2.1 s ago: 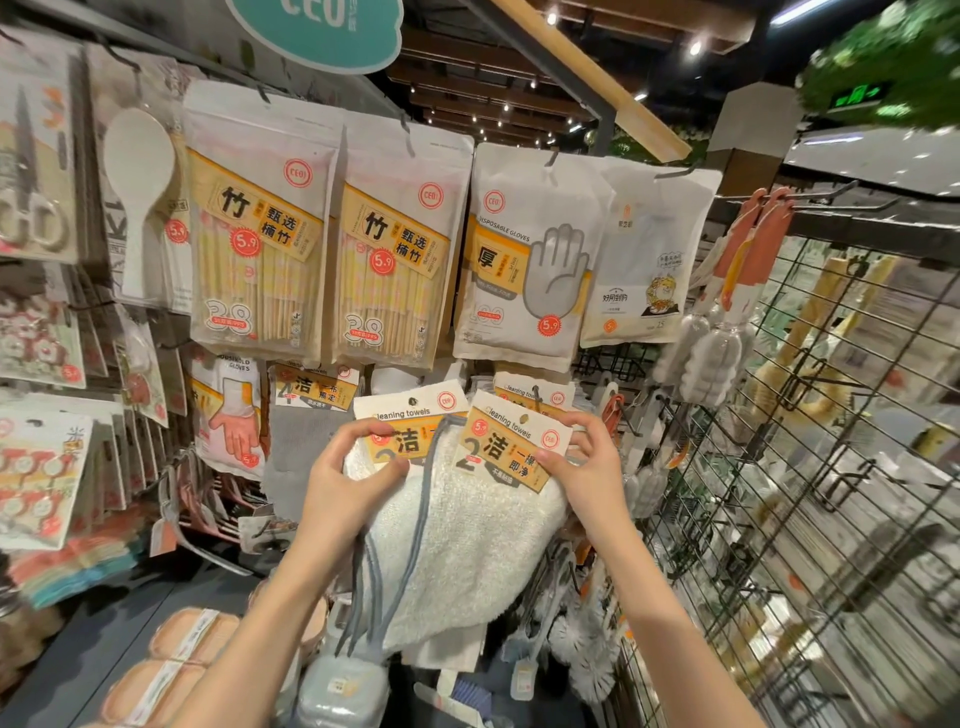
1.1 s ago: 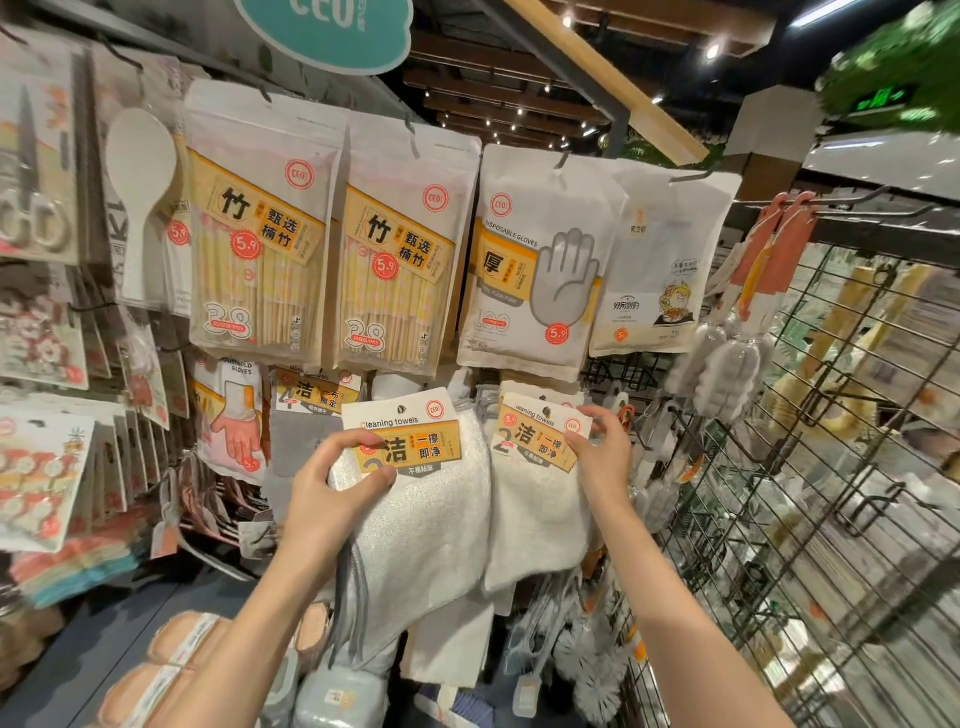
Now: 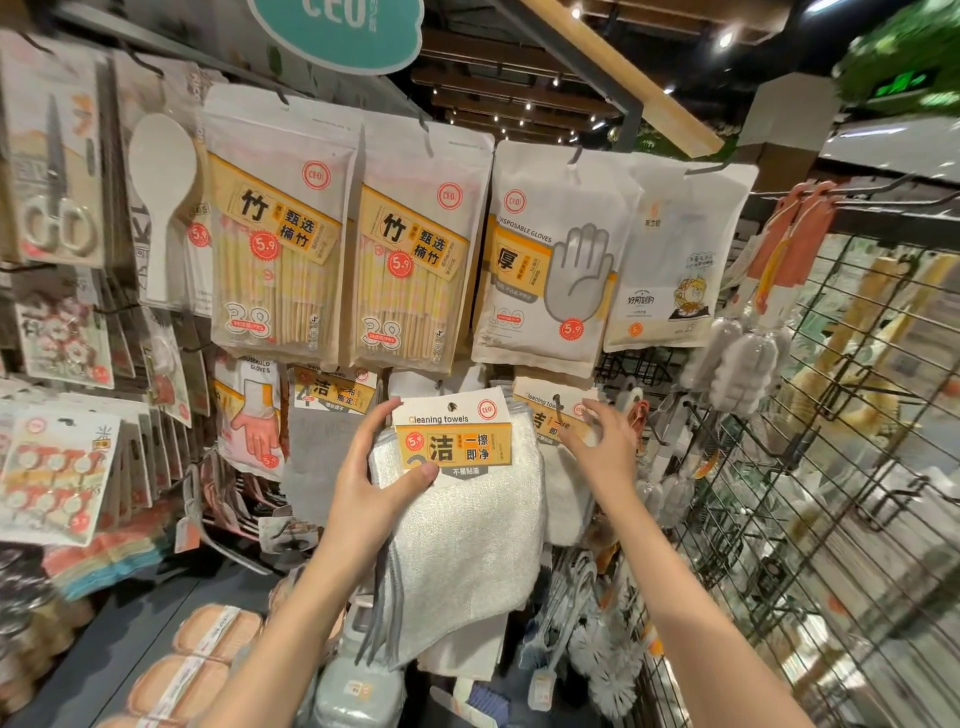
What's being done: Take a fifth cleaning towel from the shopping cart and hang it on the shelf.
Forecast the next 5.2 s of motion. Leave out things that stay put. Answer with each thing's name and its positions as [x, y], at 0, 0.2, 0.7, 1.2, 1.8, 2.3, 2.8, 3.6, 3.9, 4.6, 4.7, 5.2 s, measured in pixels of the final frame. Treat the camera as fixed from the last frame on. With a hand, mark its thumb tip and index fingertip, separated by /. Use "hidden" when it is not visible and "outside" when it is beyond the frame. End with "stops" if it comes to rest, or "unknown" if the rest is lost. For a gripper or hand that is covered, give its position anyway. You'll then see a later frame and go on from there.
white cleaning towel pack: [558, 465] [565, 410] [565, 410] [565, 410] [565, 410] [565, 410] [565, 410] hidden hidden hidden hidden hidden
white cleaning towel pack: [459, 522] [462, 530] [454, 554] [461, 563] [469, 553] [508, 526] [535, 504] [560, 471] [565, 473] [567, 405] stops
white cleaning towel pack: hidden hidden hidden hidden hidden [409, 508] [418, 501] [453, 500] [462, 503] [453, 523] [452, 528] [451, 545]
left hand: [434, 469]/[405, 399] [434, 472]/[407, 401] [433, 483]/[409, 409] [443, 483]/[425, 445] [447, 474]/[426, 439] [411, 467]/[409, 437] [394, 464]/[392, 438] [424, 455]/[415, 411] [430, 453]/[405, 393] [425, 467]/[400, 404] [427, 470]/[404, 409] [422, 477]/[397, 420]
right hand: [562, 427]/[583, 399] [562, 416]/[559, 396] [515, 420]/[513, 395] [489, 465]/[521, 414] [508, 447]/[539, 403] [555, 452]/[580, 414] [584, 450]/[604, 421] [579, 423]/[593, 396] [579, 421]/[594, 395] [550, 411]/[560, 382] [533, 411]/[540, 380] [487, 481]/[511, 405]

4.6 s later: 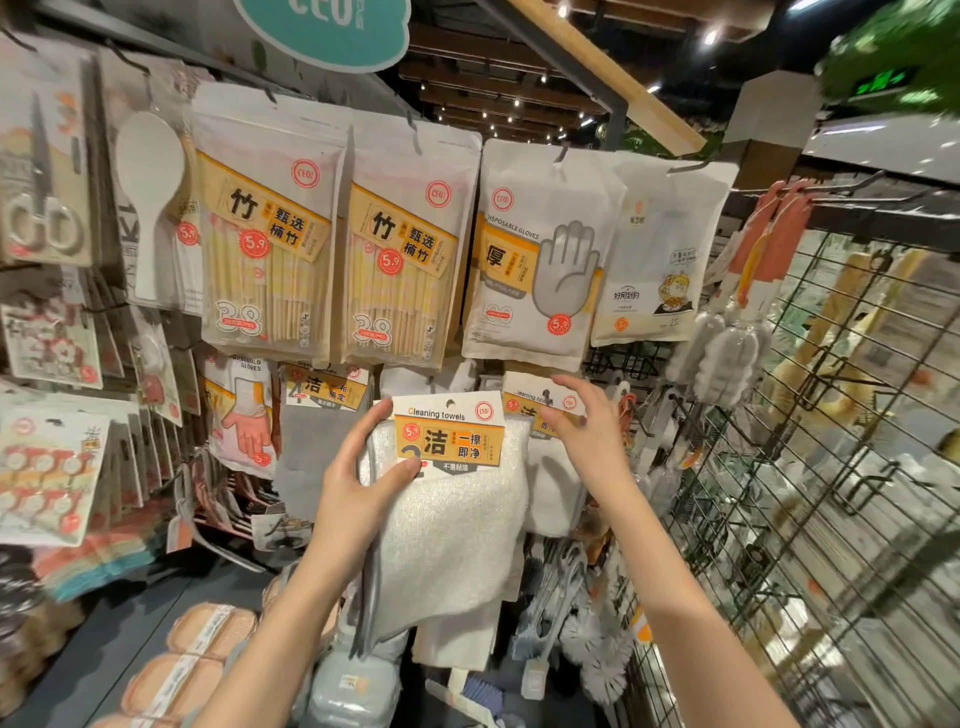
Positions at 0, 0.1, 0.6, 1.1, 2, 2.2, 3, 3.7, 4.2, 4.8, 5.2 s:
white cleaning towel pack: [446, 513] [444, 519] [443, 538] [442, 542] [507, 514] [518, 495] [543, 465] [550, 460] [551, 392] stops
white cleaning towel pack: hidden hidden hidden hidden [395, 507] [402, 501] [433, 500] [442, 498] [443, 514] [449, 528] [458, 521]
left hand: [417, 460]/[392, 399] [419, 464]/[396, 403] [414, 470]/[389, 414] [417, 465]/[380, 410] [384, 455]/[364, 402] [379, 456]/[357, 403] [407, 453]/[389, 405] [417, 452]/[382, 387] [422, 460]/[395, 397] [425, 459]/[396, 403] [397, 423]/[392, 391]
right hand: [539, 404]/[548, 376] [522, 405]/[529, 374] [478, 473]/[501, 399] [483, 463]/[514, 413] [554, 443]/[573, 409] [564, 437]/[579, 409] [565, 415]/[574, 395] [569, 417]/[578, 392] [528, 410]/[525, 387] [484, 449]/[509, 411] [504, 451]/[526, 414]

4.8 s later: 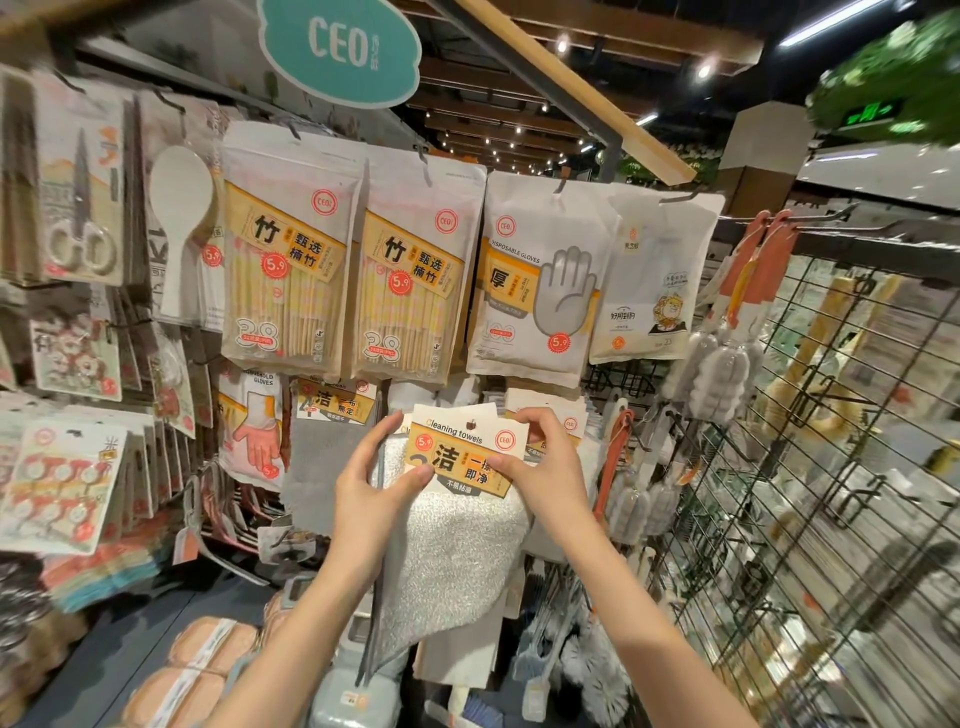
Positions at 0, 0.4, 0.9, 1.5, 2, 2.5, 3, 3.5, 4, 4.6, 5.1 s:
white cleaning towel pack: [453, 533] [461, 527] [509, 505] [536, 487] [538, 476] [535, 475] [535, 467] [553, 406] [553, 406] [553, 406] hidden
white cleaning towel pack: hidden [412, 415] [414, 494] [416, 486] [422, 480] [419, 482] [422, 482] [439, 496] [455, 522] [504, 518] [530, 495]
left hand: [431, 467]/[405, 413] [406, 432]/[402, 403] [405, 447]/[395, 400] [381, 438]/[367, 394] [388, 433]/[375, 389] [386, 432]/[372, 389] [387, 432]/[371, 386] [409, 441]/[398, 393] [428, 456]/[415, 405] [423, 451]/[418, 419] [421, 445]/[420, 421]
right hand: [487, 458]/[511, 422] [505, 460]/[527, 425] [551, 453]/[565, 426] [569, 448]/[574, 425] [570, 439]/[577, 417] [565, 428]/[570, 407] [563, 422]/[571, 403] [547, 405]/[544, 390] [487, 455]/[495, 407] [540, 457]/[547, 424] [569, 447]/[572, 421]

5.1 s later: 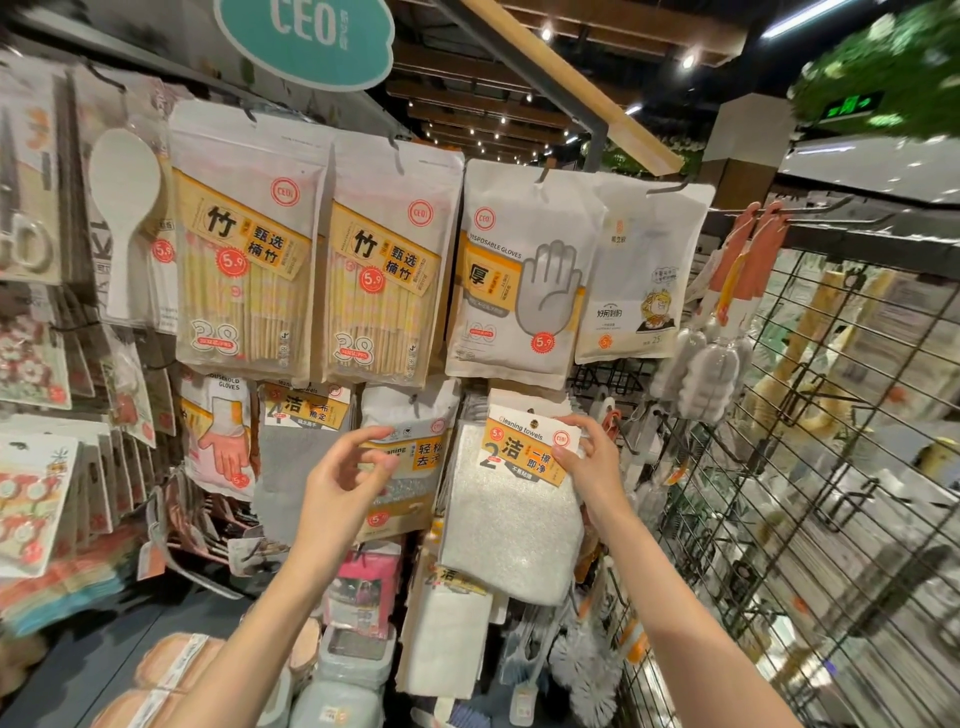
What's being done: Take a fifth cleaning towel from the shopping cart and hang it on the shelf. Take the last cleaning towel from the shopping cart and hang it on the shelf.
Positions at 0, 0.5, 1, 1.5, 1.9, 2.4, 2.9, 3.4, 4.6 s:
white cleaning towel pack: [514, 503] [514, 480] [517, 474] [514, 476] [545, 498] [545, 498] hidden hidden hidden
left hand: [395, 456]/[393, 430] [400, 447]/[401, 423] [414, 447]/[416, 423] [433, 460]/[437, 424] [456, 481]/[447, 429] outside/[181, 682] unknown
right hand: [554, 452]/[557, 424] [547, 431]/[558, 409] [545, 418]/[561, 398] [551, 424]/[569, 399] [535, 433]/[548, 399] [308, 667]/[312, 575] unknown

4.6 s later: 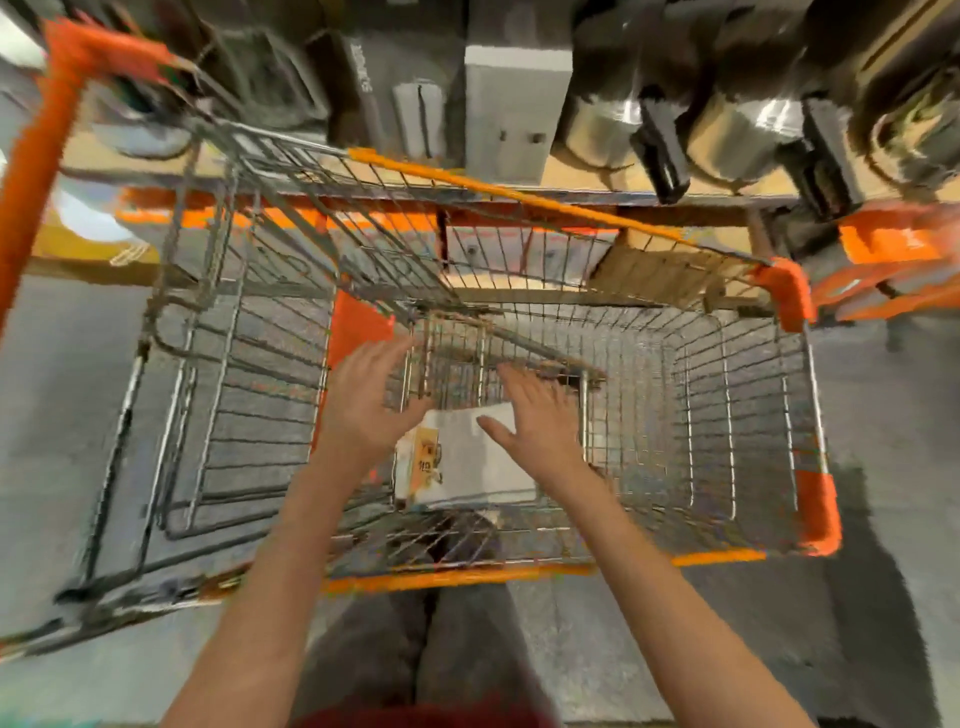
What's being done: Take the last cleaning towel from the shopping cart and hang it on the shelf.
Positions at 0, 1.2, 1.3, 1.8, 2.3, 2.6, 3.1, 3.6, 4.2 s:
stack of cleaning towel packs: [468, 455] [468, 455] [468, 455] [468, 455] [464, 457] [460, 452] [432, 375] [409, 245] hidden
left hand: [430, 398]/[413, 340] [413, 415]/[407, 353] [414, 416]/[410, 353] [415, 414]/[413, 352] [415, 407]/[412, 345] [413, 410]/[409, 347] [408, 387]/[401, 316] [363, 234]/[319, 119] unknown
right hand: [480, 411]/[501, 362] [416, 455]/[410, 409] [417, 455]/[408, 410] [414, 453]/[416, 411] [419, 444]/[414, 404] [425, 434]/[413, 400] [441, 370]/[431, 332] [451, 217]/[455, 138] unknown

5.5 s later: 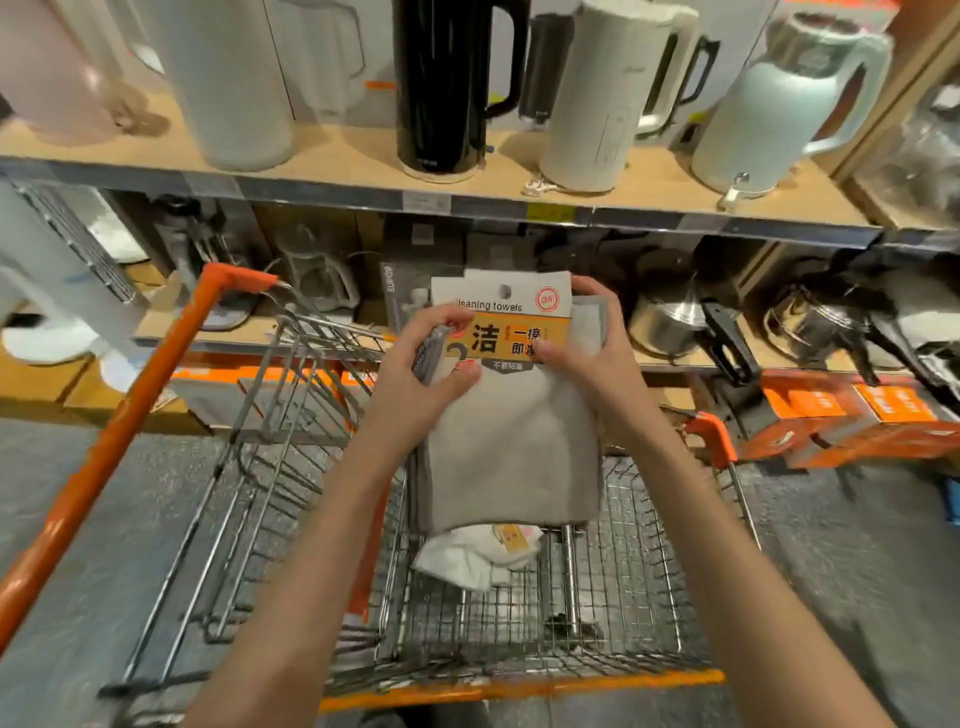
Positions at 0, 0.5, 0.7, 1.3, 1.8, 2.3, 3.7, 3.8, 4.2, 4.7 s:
stack of cleaning towel packs: [507, 408] [450, 459] [450, 456] [468, 445] [462, 439] [437, 379] [527, 396] [538, 399] [519, 395] [394, 483]
white cleaning towel pack: [477, 552] [477, 552] [477, 552] [503, 539] [504, 498] [532, 375] hidden hidden hidden hidden
left hand: [480, 363]/[476, 313] [438, 468]/[439, 434] [433, 475]/[430, 445] [441, 485]/[440, 454] [430, 481]/[429, 446] [404, 406]/[399, 365] [486, 286]/[450, 210] [512, 297]/[449, 218] [457, 288]/[386, 150] [418, 329]/[414, 279]
right hand: [529, 345]/[569, 278] [514, 483]/[529, 456] [519, 517]/[527, 499] [518, 544]/[532, 524] [516, 487]/[519, 475] [564, 336]/[563, 332] [567, 200]/[595, 169] [570, 208]/[607, 170] [562, 279]/[662, 143] [538, 345]/[646, 250]

